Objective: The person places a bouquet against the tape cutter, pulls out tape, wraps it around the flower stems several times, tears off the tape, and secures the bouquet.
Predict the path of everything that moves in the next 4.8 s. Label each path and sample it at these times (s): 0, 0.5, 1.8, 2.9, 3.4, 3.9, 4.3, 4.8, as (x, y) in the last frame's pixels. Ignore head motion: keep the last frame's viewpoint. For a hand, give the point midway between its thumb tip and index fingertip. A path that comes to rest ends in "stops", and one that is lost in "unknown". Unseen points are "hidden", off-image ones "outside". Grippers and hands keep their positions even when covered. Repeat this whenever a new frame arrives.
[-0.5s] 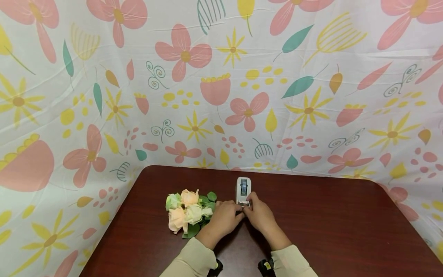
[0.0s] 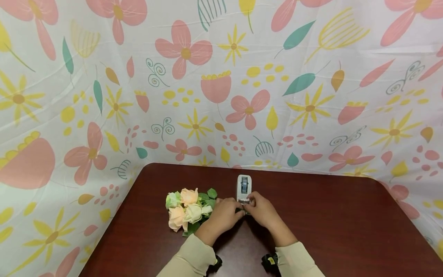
bouquet of pastel roses: (198, 210) (198, 210) (195, 201) (208, 157) (200, 155) (197, 156) (195, 157) (195, 160)
left hand: (251, 212) (253, 213) (246, 207) (247, 187) (243, 183) stops
right hand: (253, 202) (254, 199) (251, 212) (253, 191) (247, 193) (244, 195) stops

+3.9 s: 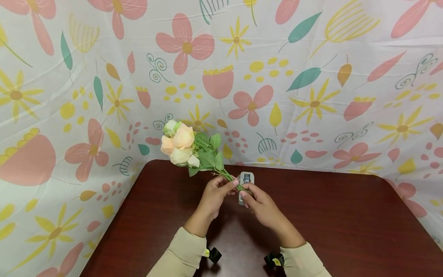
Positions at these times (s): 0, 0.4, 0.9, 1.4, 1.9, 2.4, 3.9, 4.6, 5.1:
bouquet of pastel roses: (199, 153) (197, 154) (197, 157) (200, 155) (201, 152) (201, 150) (205, 149) (208, 148) (216, 137)

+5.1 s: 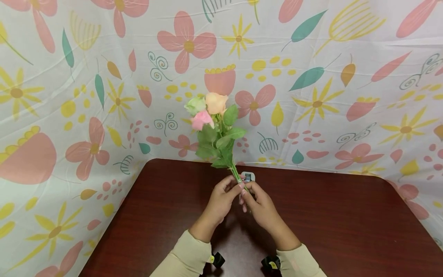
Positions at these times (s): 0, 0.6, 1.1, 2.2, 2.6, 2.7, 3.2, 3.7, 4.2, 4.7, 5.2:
bouquet of pastel roses: (217, 136) (220, 134) (239, 134) (278, 158) (282, 168) (282, 171) (275, 178) (278, 183) (276, 186) stops
left hand: (251, 180) (249, 179) (255, 184) (263, 201) (265, 211) (265, 213) (265, 220) (265, 224) (264, 227) (263, 230) (261, 232)
right hand: (248, 192) (251, 187) (257, 178) (272, 178) (275, 188) (275, 190) (275, 195) (277, 199) (275, 202) (275, 205) (275, 206)

